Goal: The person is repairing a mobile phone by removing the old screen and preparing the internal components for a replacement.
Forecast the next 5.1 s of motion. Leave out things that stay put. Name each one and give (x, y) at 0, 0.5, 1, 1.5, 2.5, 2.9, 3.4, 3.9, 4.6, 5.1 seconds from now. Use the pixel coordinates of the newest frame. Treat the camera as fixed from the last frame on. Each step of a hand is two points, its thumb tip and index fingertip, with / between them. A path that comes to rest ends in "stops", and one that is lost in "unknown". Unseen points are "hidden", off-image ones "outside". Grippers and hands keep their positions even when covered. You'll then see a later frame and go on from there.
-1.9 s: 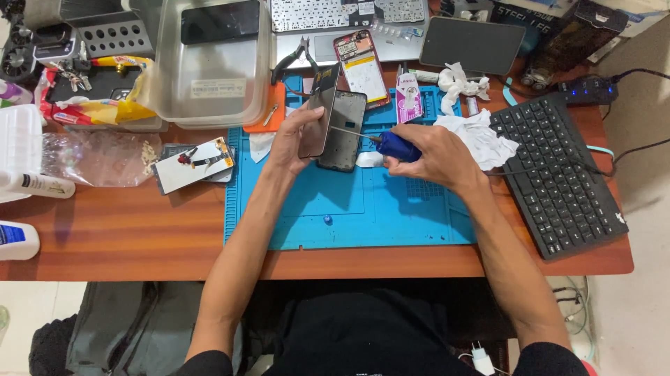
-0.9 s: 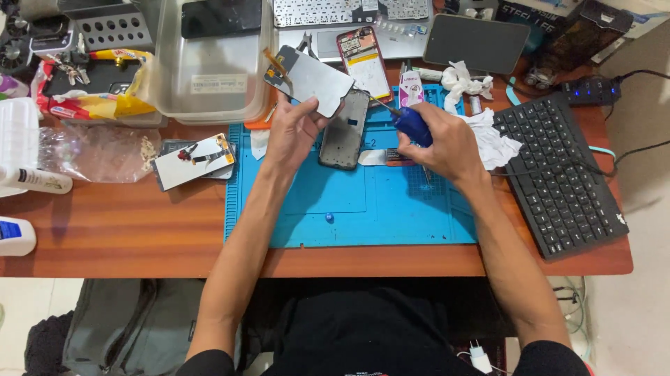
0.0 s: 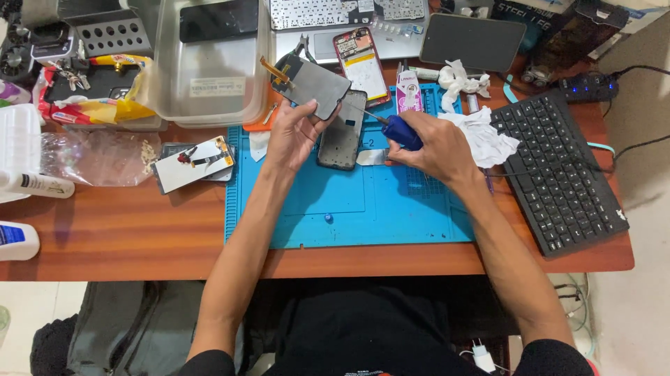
phone screen panel with silver back and flex cable: (312, 86) (304, 79) (307, 84) (327, 85) (317, 143) (316, 141) (323, 123) (323, 117) stops
blue electric rotary tool: (402, 132) (400, 135) (392, 141) (420, 119) (397, 136) (395, 140) (400, 131) (403, 130) (400, 136) (396, 141)
left hand: (315, 103)/(303, 79) (315, 103)/(291, 72) (310, 99)/(297, 71) (343, 120)/(320, 69) (325, 105)/(326, 99) (322, 106)/(323, 101) (311, 116)/(305, 105) (322, 103)/(314, 98) (327, 108)/(321, 98) (324, 105)/(320, 96)
right hand: (384, 141)/(397, 120) (381, 145)/(395, 125) (374, 152)/(387, 129) (404, 126)/(416, 103) (380, 145)/(391, 125) (378, 151)/(390, 130) (386, 143)/(396, 116) (384, 139)/(400, 117) (384, 144)/(395, 125) (378, 156)/(390, 133)

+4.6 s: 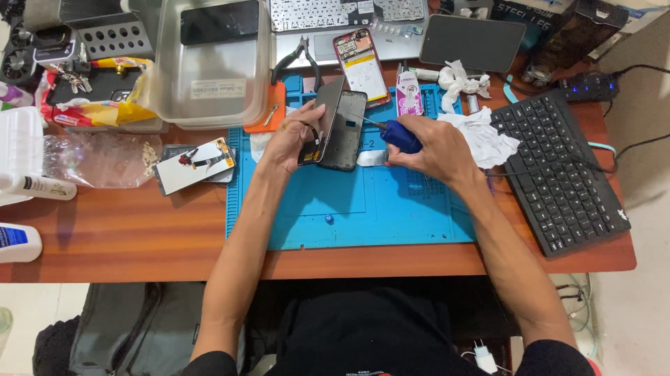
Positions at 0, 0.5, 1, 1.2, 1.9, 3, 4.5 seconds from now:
phone screen panel with silver back and flex cable: (322, 118) (321, 117) (316, 112) (314, 112) (313, 108) (313, 91) (300, 83)
blue electric rotary tool: (400, 136) (396, 142) (392, 149) (391, 151) (389, 154) (399, 132) (391, 140)
left hand: (327, 109)/(321, 99) (324, 106)/(320, 97) (319, 101)/(317, 95) (317, 100)/(316, 96) (315, 98)/(311, 95) (310, 103)/(298, 87) (305, 98)/(275, 78)
right hand: (384, 144)/(394, 125) (378, 156)/(390, 133) (377, 165)/(383, 139) (377, 165)/(381, 140) (379, 168)/(379, 144) (381, 143)/(395, 122) (374, 153)/(387, 129)

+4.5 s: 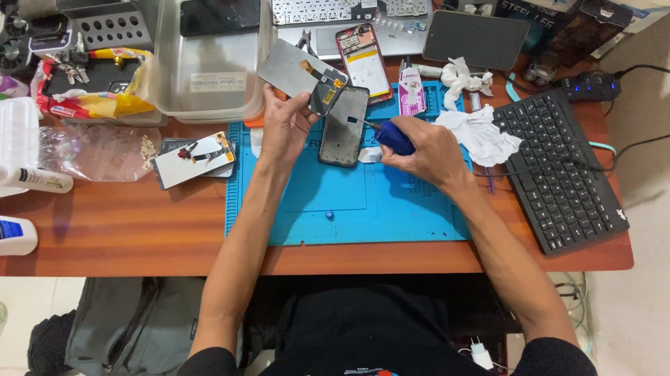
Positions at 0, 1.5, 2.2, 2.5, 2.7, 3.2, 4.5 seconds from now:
phone screen panel with silver back and flex cable: (303, 77) (373, 84) (387, 54) (376, 53) (370, 55) (366, 61) (370, 64)
blue electric rotary tool: (394, 137) (428, 116) (436, 84) (423, 80) (415, 83) (406, 77) (412, 126)
gray phone chassis with black rim: (343, 126) (343, 126) (335, 107) (337, 109) (339, 112) (337, 111) (328, 128)
left hand: (307, 93)/(277, 72) (351, 101)/(354, 83) (353, 128)/(322, 81) (354, 127)/(325, 86) (356, 129)/(329, 90) (352, 131)/(324, 87) (311, 89)/(354, 101)
right hand: (376, 149)/(390, 125) (402, 116)/(414, 101) (412, 76)/(427, 65) (400, 73)/(418, 56) (391, 78)/(403, 67) (384, 87)/(403, 64) (399, 135)/(410, 113)

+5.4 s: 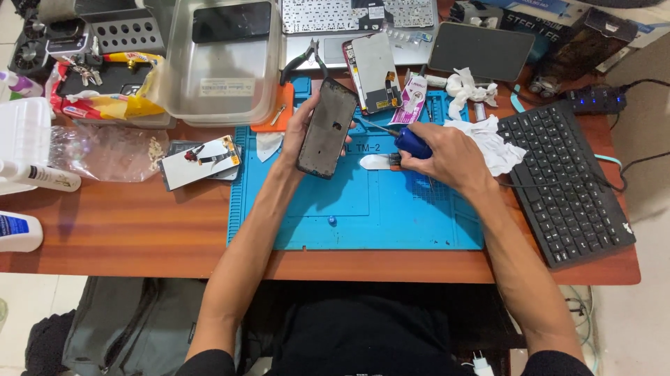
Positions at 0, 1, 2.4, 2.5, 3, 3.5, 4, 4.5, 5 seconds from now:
gray phone chassis with black rim: (327, 129) (326, 130) (339, 138) (342, 139) stops
left hand: (314, 91)/(347, 110) (315, 90)/(344, 111) (331, 101)/(327, 100) (334, 110)/(331, 100) (368, 151)/(391, 143) (389, 272)/(426, 225) (355, 155)/(364, 135) (470, 226)/(484, 189) (351, 141)/(330, 103)

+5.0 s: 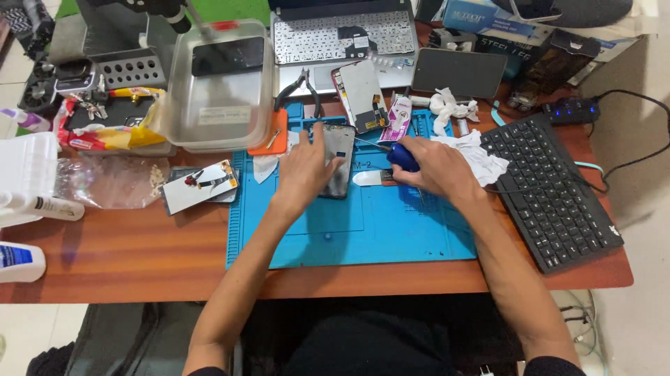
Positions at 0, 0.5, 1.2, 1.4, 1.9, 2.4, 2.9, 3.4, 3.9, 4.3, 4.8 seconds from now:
gray phone chassis with black rim: (336, 160) (333, 157) (318, 146) (318, 144) (320, 144) (321, 144) (319, 143) (319, 142) (318, 141) (315, 134) (316, 134)
left hand: (341, 159)/(320, 125) (345, 163)/(316, 130) (301, 121)/(335, 128) (304, 118)/(337, 130) (305, 119)/(339, 134) (306, 119)/(340, 136) (305, 118)/(339, 134) (305, 117)/(333, 132) (301, 115)/(334, 127) stops

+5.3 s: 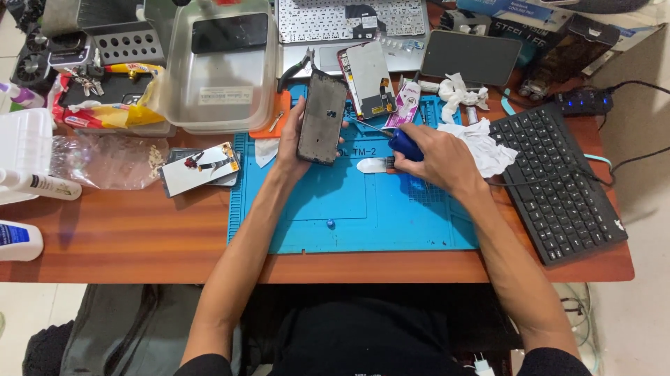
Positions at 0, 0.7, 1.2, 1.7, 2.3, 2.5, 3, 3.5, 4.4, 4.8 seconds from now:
right hand: (391, 155)/(400, 130) (387, 160)/(397, 134) (388, 160)/(398, 136) (388, 160)/(397, 137) (388, 161)/(396, 137) (387, 161)/(396, 137) (385, 164)/(394, 140) (382, 166)/(391, 143) (387, 158)/(397, 138) (389, 156)/(400, 135)

